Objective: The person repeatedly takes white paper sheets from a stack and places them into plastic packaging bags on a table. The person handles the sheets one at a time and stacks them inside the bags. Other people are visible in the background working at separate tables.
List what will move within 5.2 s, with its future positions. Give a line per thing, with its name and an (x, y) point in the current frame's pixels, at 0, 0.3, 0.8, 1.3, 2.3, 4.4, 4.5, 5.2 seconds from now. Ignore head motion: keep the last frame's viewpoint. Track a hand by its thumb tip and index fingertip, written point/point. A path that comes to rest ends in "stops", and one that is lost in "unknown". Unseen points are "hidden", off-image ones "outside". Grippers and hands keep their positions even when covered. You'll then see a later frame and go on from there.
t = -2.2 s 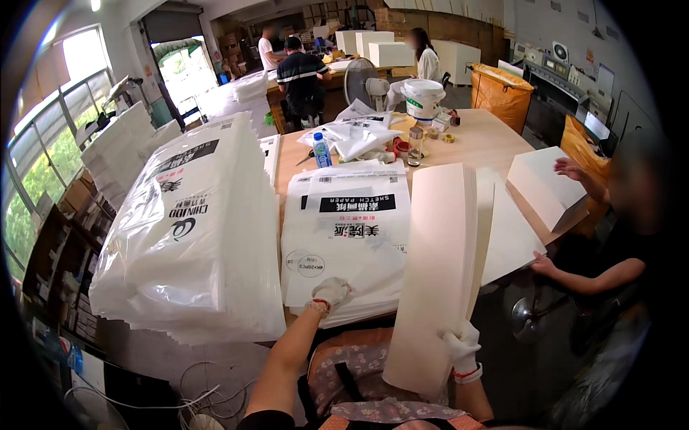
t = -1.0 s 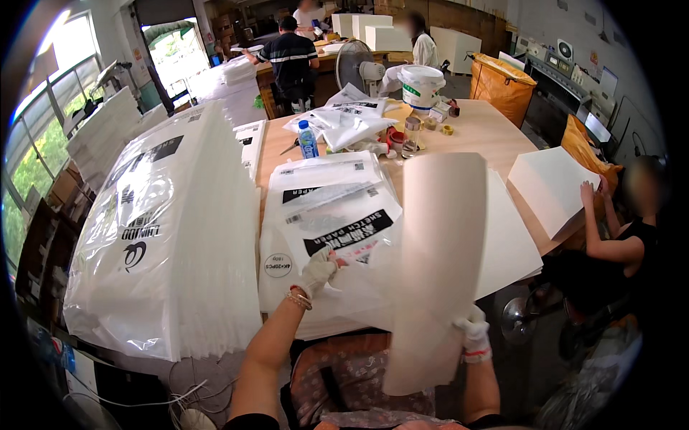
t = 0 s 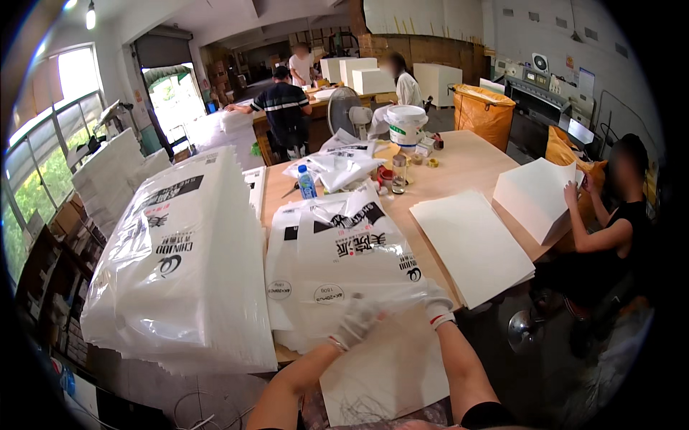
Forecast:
white paper sheets: (379, 349) (379, 349) (378, 353) (378, 331) hidden hidden hidden hidden
printed plastic bag: (353, 253) (370, 260) (376, 346) (378, 331) (164, 240) stops
white paper sheets: (470, 244) (470, 244) (470, 244) (470, 244) (470, 244) (390, 328) (384, 330) (378, 350)
printed plastic bag: (289, 263) (289, 263) (289, 263) (289, 263) (289, 263) (335, 267) (337, 264) (356, 252)
left hand: (373, 319)/(376, 312) (306, 316)/(309, 310) outside (358, 392)/(358, 387) (316, 353)/(312, 338) (348, 283)/(346, 280) (350, 269)/(350, 268) (350, 321)/(353, 308)
right hand: (426, 292)/(429, 281) (437, 313)/(435, 303) (439, 416)/(432, 404) (443, 378)/(431, 370) (376, 336)/(377, 328) (439, 376)/(450, 373) (434, 376)/(446, 373) (433, 292)/(439, 284)

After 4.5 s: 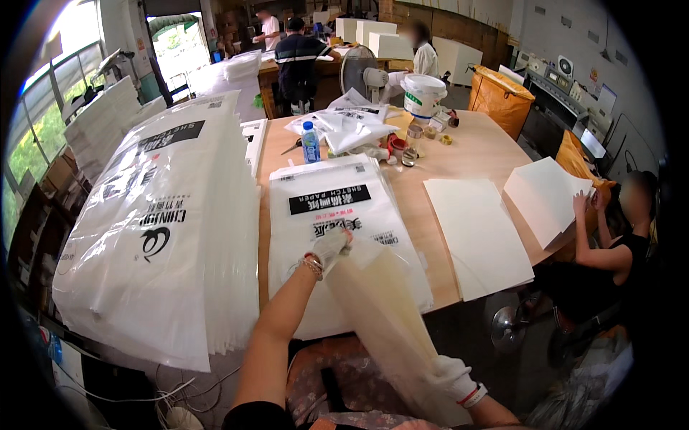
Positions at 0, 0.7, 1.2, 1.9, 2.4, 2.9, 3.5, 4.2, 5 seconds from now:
white paper sheets: (390, 328) (372, 335) (373, 346) (373, 297) (140, 207) hidden hidden hidden hidden
printed plastic bag: (339, 236) (362, 227) (373, 339) (370, 285) (144, 196) (137, 203) stops
white paper sheets: (477, 235) (477, 235) (477, 235) (477, 235) (477, 235) (474, 233) (476, 244) (446, 310) (411, 338)
left hand: (353, 245)/(353, 242) (346, 301)/(351, 288) (303, 400)/(305, 389) (315, 374)/(321, 372) (46, 284)/(47, 269) (327, 303)/(322, 283) (441, 302)/(446, 300) (415, 325)/(423, 301) (401, 285)/(413, 267)
right hand: (428, 375)/(440, 372) (436, 280)/(443, 272) (436, 406)/(433, 403) (423, 336)/(408, 325) (184, 303)/(184, 305) (449, 295)/(460, 278) (472, 289)/(473, 287) (457, 331)/(457, 327) (428, 354)/(442, 346)

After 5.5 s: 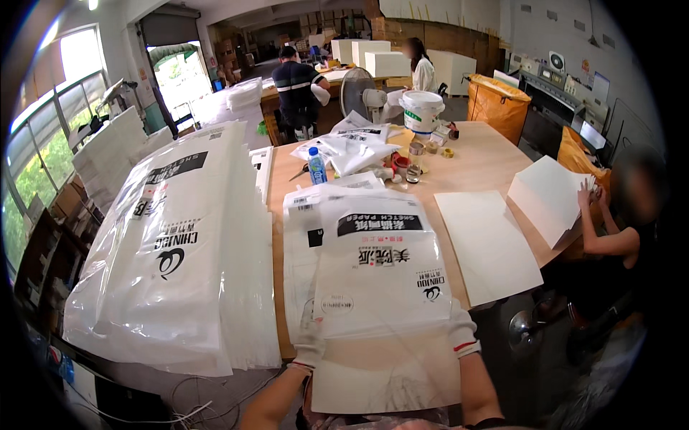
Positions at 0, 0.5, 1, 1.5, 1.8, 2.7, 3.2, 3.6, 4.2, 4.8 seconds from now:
white paper sheets: (385, 339) (378, 339) (391, 347) (131, 269) hidden hidden hidden hidden hidden hidden
printed plastic bag: (381, 263) (374, 340) (376, 311) (145, 230) (155, 225) stops
white paper sheets: hidden hidden (598, 212) (598, 212) (598, 212) (496, 235) (527, 261) (496, 323) (484, 345) (387, 346)
printed plastic bag: (301, 258) (301, 258) (301, 258) (301, 258) (301, 258) (301, 258) (301, 258) (301, 258) (349, 267) (377, 262)
left hand: (332, 335)/(334, 324) (319, 414)/(324, 411) (334, 353)/(334, 350) (51, 285)/(50, 278) (217, 363)/(222, 359) (392, 337)/(394, 318) (445, 302)/(452, 299) (444, 370)/(440, 342) (370, 265)/(370, 260) (400, 344)/(405, 328)
right hand: (447, 315)/(454, 303) (440, 396)/(446, 377) (425, 351)/(417, 344) (207, 322)/(208, 327) (285, 366)/(272, 359) (467, 317)/(476, 294) (472, 328)/(470, 324) (481, 341)/(466, 338) (484, 374)/(484, 363) (450, 314)/(460, 306)

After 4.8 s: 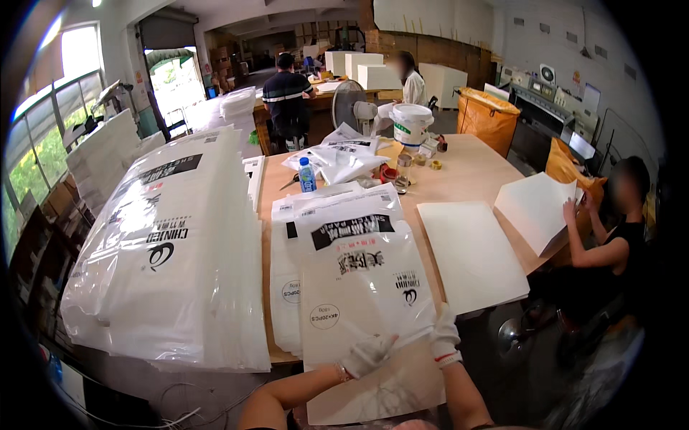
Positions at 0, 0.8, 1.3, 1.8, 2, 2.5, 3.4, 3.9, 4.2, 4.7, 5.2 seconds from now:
white paper sheets: (371, 344) (396, 320) (426, 412) (145, 220) hidden hidden hidden hidden hidden hidden hidden
printed plastic bag: (361, 269) (368, 326) (341, 298) (145, 219) (144, 225) stops
white paper sheets: (472, 254) (472, 254) (472, 254) (472, 254) (472, 254) (473, 254) (458, 319) (438, 329) (453, 314) (383, 340) (387, 357)
printed plastic bag: (285, 269) (285, 269) (285, 269) (285, 269) (285, 269) (285, 269) (285, 269) (285, 269) (338, 263) (335, 257) (358, 270)
left hand: (385, 348)/(389, 332) (299, 410)/(299, 406) (289, 398)/(290, 393) (67, 311)/(62, 301) (157, 381)/(159, 371) (323, 381)/(319, 380) (421, 324)/(424, 317) (389, 336)/(383, 320) (345, 306)/(341, 303) (352, 218)/(354, 215) (393, 344)/(399, 323)
right hand: (434, 319)/(444, 311) (444, 387)/(451, 370) (398, 347)/(387, 339) (196, 332)/(190, 330) (336, 336)/(329, 324) (455, 302)/(467, 285) (482, 331)/(480, 326) (449, 349)/(448, 341) (468, 357)/(466, 353) (418, 380)/(428, 378) (430, 312)/(451, 296)

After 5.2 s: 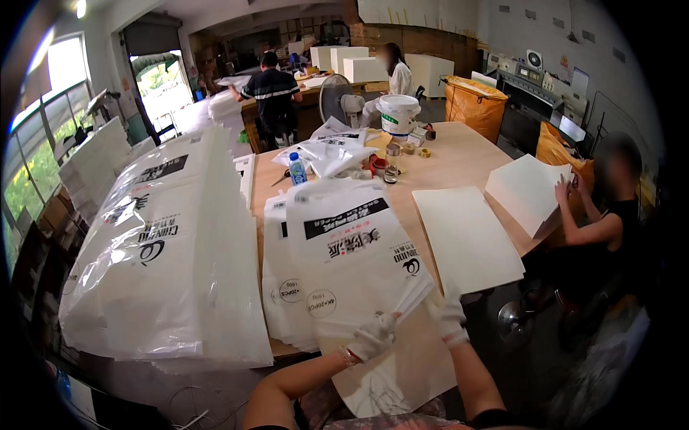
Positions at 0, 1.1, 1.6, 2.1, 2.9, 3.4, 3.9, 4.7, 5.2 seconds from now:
white paper sheets: (388, 344) (371, 314) (359, 321) (136, 228) hidden hidden hidden hidden hidden
printed plastic bag: (353, 258) (369, 319) (349, 299) (138, 218) (141, 227) stops
white paper sheets: (466, 239) (466, 239) (466, 239) (466, 239) (466, 238) (441, 304) (443, 314) (419, 345) (381, 329)
printed plastic bag: (282, 274) (282, 274) (282, 274) (282, 274) (282, 274) (282, 274) (282, 274) (331, 247) (342, 243)
left hand: (393, 330)/(397, 309) (306, 408)/(306, 408) (288, 368)/(295, 348) (51, 290)/(48, 280) (349, 356)/(352, 355) (416, 316)/(420, 307) (376, 311)/(372, 301) (417, 288)/(417, 274) (363, 302)/(366, 290)
right hand: (428, 297)/(448, 281) (445, 377)/(446, 364) (399, 345)/(390, 340) (189, 313)/(191, 325) (456, 272)/(459, 270) (487, 314)/(481, 316) (461, 331)/(459, 324) (423, 340)/(434, 337) (421, 258)/(424, 257)

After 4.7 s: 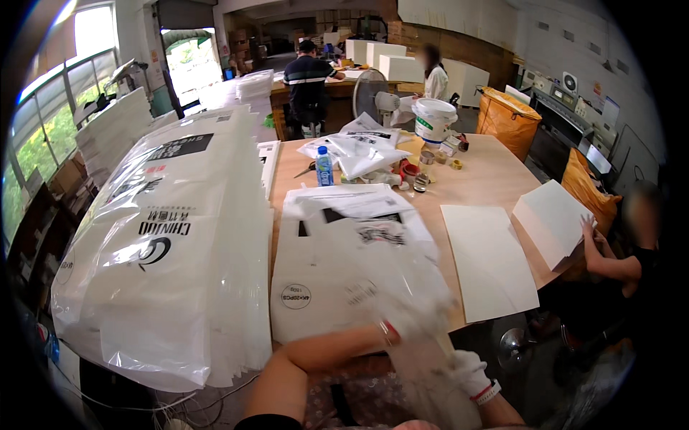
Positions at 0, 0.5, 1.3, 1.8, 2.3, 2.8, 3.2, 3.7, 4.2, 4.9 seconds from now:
white paper sheets: (431, 371) (392, 345) (390, 362) (406, 352) (139, 185) hidden hidden hidden hidden hidden
printed plastic bag: (366, 263) (372, 252) (389, 358) (402, 345) (147, 176) (163, 212) stops
white paper sheets: hidden hidden (499, 266) (499, 266) (499, 266) (499, 266) (499, 263) (486, 330) (465, 350) (405, 352)
printed plastic bag: hidden (374, 275) (374, 275) (374, 275) (374, 275) (374, 275) (374, 275) (374, 275) (374, 275) (356, 263)
left hand: (446, 317)/(449, 302) (383, 318)/(389, 307) (313, 427)/(316, 421) (364, 400)/(370, 398) (35, 257)/(32, 242) (238, 397)/(240, 395) (347, 380)/(345, 376) (439, 335)/(445, 325) (418, 374)/(420, 354) (371, 249)/(375, 249)
right hand: (438, 369)/(448, 367) (449, 280)/(452, 279) (443, 428)/(446, 412) (448, 393)/(432, 384) (232, 316)/(226, 314) (434, 326)/(446, 304) (474, 315)/(486, 297) (492, 353)/(486, 347) (459, 363)/(460, 355) (433, 401)/(446, 399)

